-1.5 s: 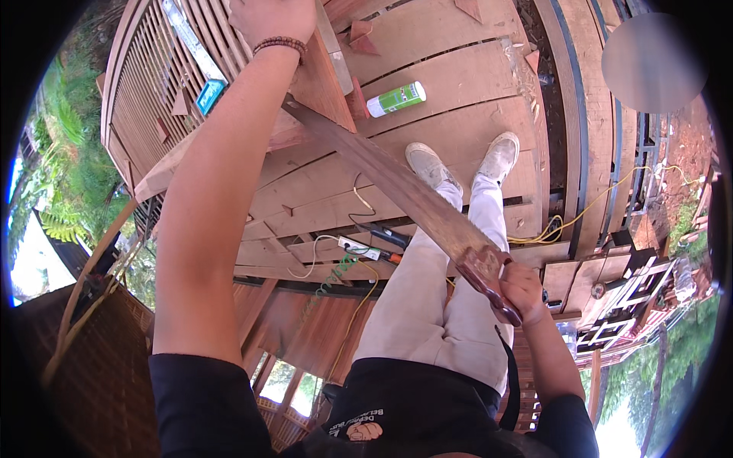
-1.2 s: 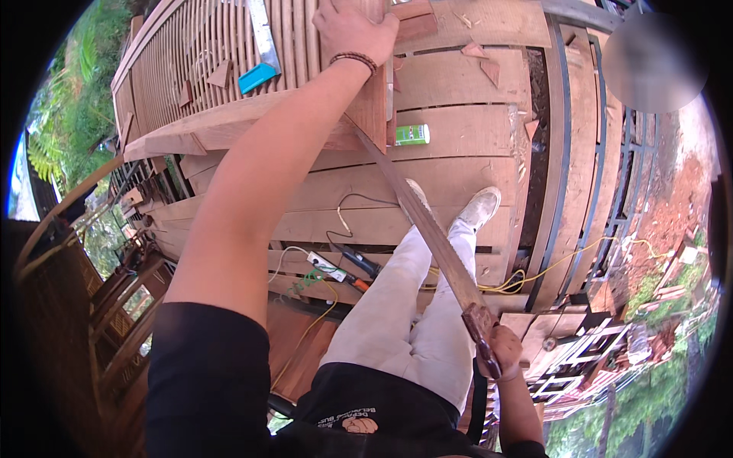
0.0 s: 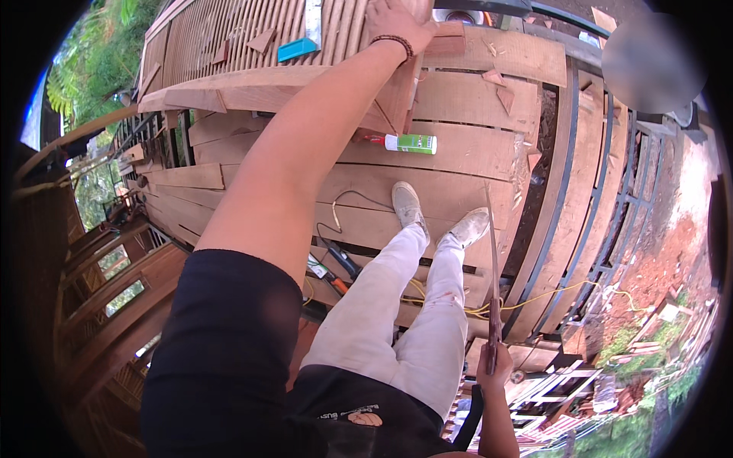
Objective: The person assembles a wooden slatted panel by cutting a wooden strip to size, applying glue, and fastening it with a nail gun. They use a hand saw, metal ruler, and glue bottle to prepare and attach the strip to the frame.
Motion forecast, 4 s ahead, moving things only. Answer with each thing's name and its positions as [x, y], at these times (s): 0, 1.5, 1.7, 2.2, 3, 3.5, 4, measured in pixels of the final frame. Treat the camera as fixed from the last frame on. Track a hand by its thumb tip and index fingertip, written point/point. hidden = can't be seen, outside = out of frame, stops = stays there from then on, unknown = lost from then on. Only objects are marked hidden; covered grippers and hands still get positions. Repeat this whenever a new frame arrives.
hand saw with red-brown handle: [494, 281] [493, 230] [508, 222] [473, 39] outside outside outside
wooden strip with mitred ends: [407, 46] outside outside outside outside outside outside
large slatted wooden panel: [240, 34] [240, 34] [240, 34] [240, 34] [240, 34] [251, 6] [244, 3]
left hand: [424, 18]/outside [441, 51]/[402, 12] [364, 115]/[354, 77] [433, 215]/[452, 176] [373, 120]/[348, 90] [306, 111]/[329, 119] [347, 97]/[349, 108]
right hand: [486, 348]/[489, 348] [478, 290]/[482, 291] [499, 279]/[504, 277] [488, 227]/[494, 225] [352, 21]/[347, 10] [433, 20]/[442, 34] outside/[441, 7]

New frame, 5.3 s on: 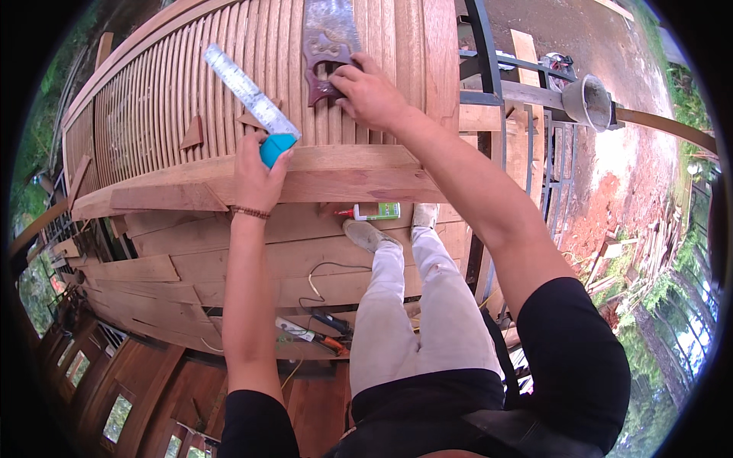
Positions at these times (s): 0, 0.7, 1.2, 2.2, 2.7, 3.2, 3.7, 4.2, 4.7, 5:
hand saw with red-brown handle: [330, 29] [308, 32] stops
metal square ruler with turquoise handle: [252, 97] [408, 98] [404, 91] [400, 84] [400, 86] [398, 85] [395, 85] [397, 86] [398, 90] [403, 88]
left hand: [288, 151]/[269, 139] [404, 154]/[398, 147] [402, 139]/[391, 131] [403, 133]/[392, 130] [403, 131]/[390, 130] [400, 134]/[389, 134] [399, 134]/[388, 134] [400, 134]/[388, 135] [401, 138]/[391, 139] [405, 137]/[393, 140]
right hand: [340, 97]/[332, 78] [445, 114]/[447, 111] [444, 113]/[447, 109] [440, 114]/[448, 109] [439, 113]/[445, 110] [438, 114]/[444, 109] [437, 116]/[444, 110] [438, 115]/[444, 107] [438, 118]/[446, 110] [446, 126]/[442, 123]

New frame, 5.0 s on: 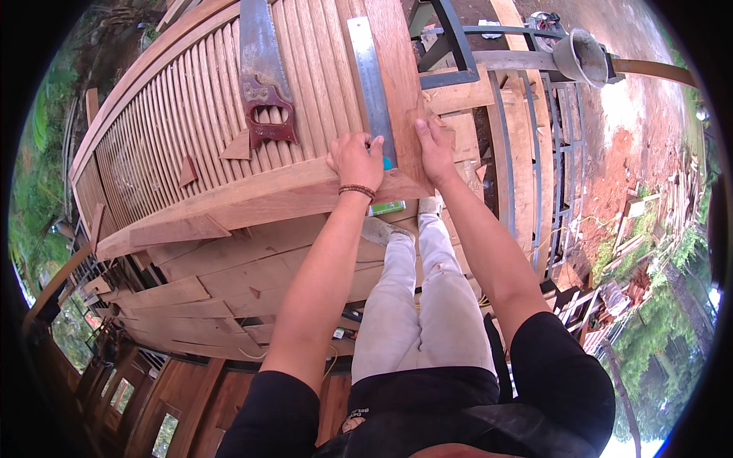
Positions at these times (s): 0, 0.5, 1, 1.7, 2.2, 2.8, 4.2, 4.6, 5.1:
metal square ruler with turquoise handle: [372, 89] [347, 95] [337, 110] [334, 87] stops
green and white glue bottle with red nozzle: [386, 207] [386, 207] [386, 207] [404, 215] [414, 219] [475, 272] [494, 191] [481, 137] outside
wooden strip with mitred ends: [395, 63] [390, 57] [399, 79] [407, 142] [407, 142] [407, 142] [388, 41] [333, 65] [321, 116]
left hand: [380, 140]/[369, 144] [353, 147]/[341, 143] [349, 176]/[330, 161] [305, 187]/[293, 179] [310, 183]/[292, 175] [380, 158]/[364, 136] [417, 114]/[385, 74] [340, 138]/[339, 100] [342, 207]/[337, 173]
right hand: [418, 121]/[418, 116] [402, 122]/[423, 107] [391, 132]/[428, 93] [389, 225]/[384, 205] [422, 236]/[425, 216] [465, 274]/[478, 268] [480, 201]/[493, 189] [468, 157]/[488, 137] [463, 17]/outside

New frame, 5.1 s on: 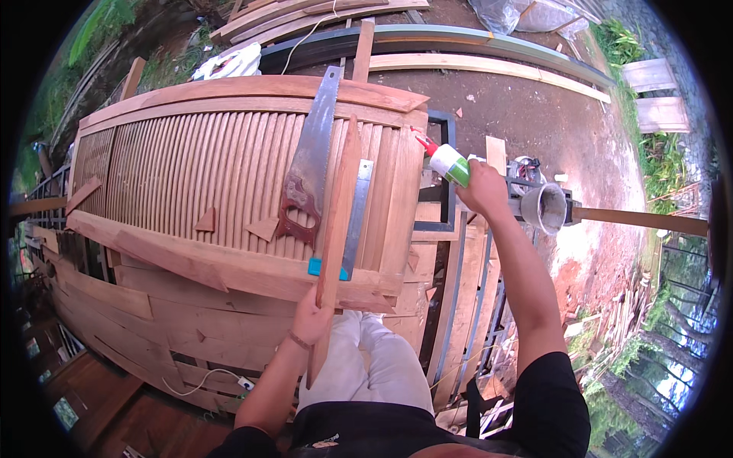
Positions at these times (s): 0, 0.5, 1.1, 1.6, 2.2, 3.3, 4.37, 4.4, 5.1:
green and white glue bottle with red nozzle: [452, 166] [527, 104] [452, 105] [461, 110] [464, 161] [431, 285] [633, 359] [641, 359] [678, 346]
wooden strip with mitred ends: [336, 235] [317, 302] [381, 277] [366, 286] [350, 294] [320, 309] [466, 316] [472, 321] [524, 341]
left hand: [328, 306]/[331, 279] [303, 389]/[296, 362] [376, 367]/[366, 341] [373, 373]/[361, 349] [355, 383]/[347, 360] [307, 393]/[301, 368] [403, 384]/[386, 345] [412, 387]/[395, 346] [446, 404]/[441, 365]
right hand: [462, 188]/[471, 171] [534, 123]/[533, 92] [472, 107]/[465, 98] [482, 112]/[473, 102] [488, 166]/[480, 156] [453, 295]/[449, 284] [622, 372]/[647, 361] [633, 372]/[657, 362] [677, 356]/[690, 348]

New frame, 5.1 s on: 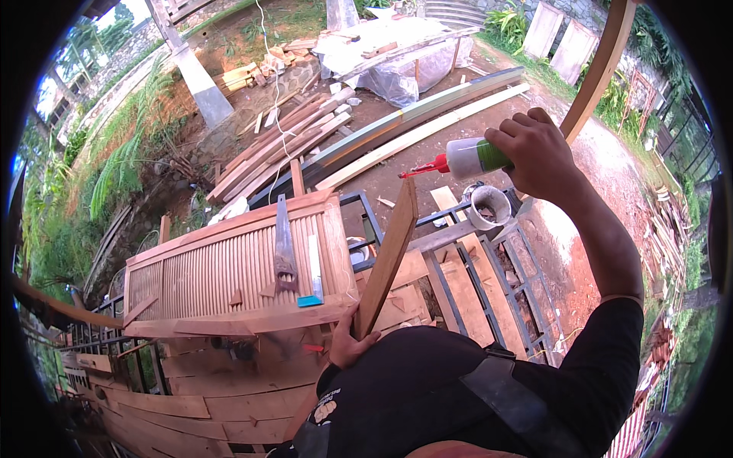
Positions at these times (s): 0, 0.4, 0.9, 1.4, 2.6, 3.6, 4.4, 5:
green and white glue bottle with red nozzle: [478, 156] [482, 158] [490, 167] [493, 179] [446, 250] [432, 290] [441, 297] [442, 293]
wooden strip with mitred ends: [388, 258] [391, 257] [394, 260] [392, 260] [266, 206] [300, 248] [298, 255] [290, 256]
left hand: [379, 334]/[358, 303] [384, 336]/[363, 304] [387, 338]/[368, 305] [385, 334]/[367, 302] [288, 206]/[269, 202] [283, 225]/[287, 230] [271, 230]/[278, 237] [255, 233]/[267, 245]
right hand: [512, 160]/[495, 140] [517, 157]/[500, 144] [522, 168]/[505, 152] [522, 184]/[509, 163] [460, 271]/[463, 238] [460, 302]/[454, 278] [467, 308]/[462, 285] [466, 305]/[461, 285]

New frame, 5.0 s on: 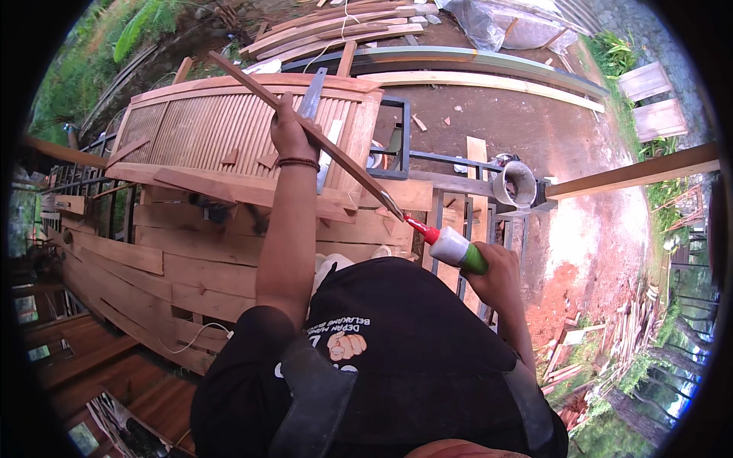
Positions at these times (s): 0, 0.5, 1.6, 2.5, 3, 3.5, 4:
green and white glue bottle with red nozzle: [458, 251] [418, 186] [280, 170] [270, 167] stops
wooden strip with mitred ends: [312, 132] [212, 179] [177, 170] [380, 135] [377, 130] stops
left hand: [283, 92]/[291, 110] [183, 170]/[191, 167] [190, 178]/[190, 159] [367, 180]/[363, 169] [374, 190]/[355, 158] stops
right hand: [467, 272]/[473, 249] [409, 203]/[423, 183] [293, 178]/[295, 158] [363, 145]/[383, 142] [365, 135]/[386, 133] stops

